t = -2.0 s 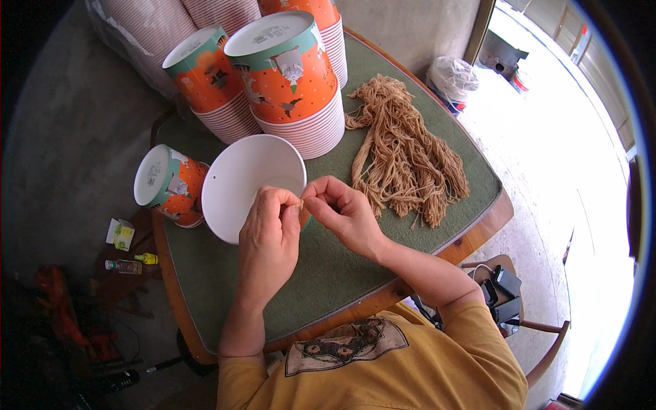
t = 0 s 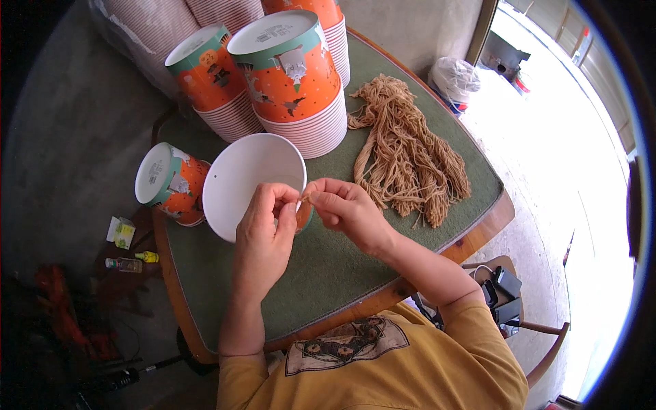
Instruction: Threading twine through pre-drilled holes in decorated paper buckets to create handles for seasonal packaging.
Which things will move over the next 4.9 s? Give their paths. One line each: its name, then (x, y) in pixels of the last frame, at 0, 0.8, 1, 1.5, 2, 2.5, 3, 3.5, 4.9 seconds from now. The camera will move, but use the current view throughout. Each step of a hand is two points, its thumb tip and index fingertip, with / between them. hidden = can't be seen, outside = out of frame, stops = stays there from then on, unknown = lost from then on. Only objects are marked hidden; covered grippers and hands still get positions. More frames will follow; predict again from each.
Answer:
single strand of tan twine: (303, 199) (300, 204) (304, 204) (305, 203) (303, 206) (295, 210) (299, 206) (299, 200) hidden
left hand: (293, 205)/(290, 196) (296, 204)/(289, 202) (295, 203)/(289, 202) (295, 203)/(288, 204) (290, 200)/(284, 202) (283, 200)/(276, 202) (283, 226)/(277, 212) (281, 221)/(278, 212) (284, 210)/(281, 198)
right hand: (313, 195)/(305, 198) (309, 203)/(307, 203) (313, 201)/(313, 199) (315, 204)/(318, 204) (313, 209)/(317, 210) (307, 217)/(310, 218) (308, 210)/(307, 211) (301, 205)/(305, 204) (295, 217)/(297, 236)

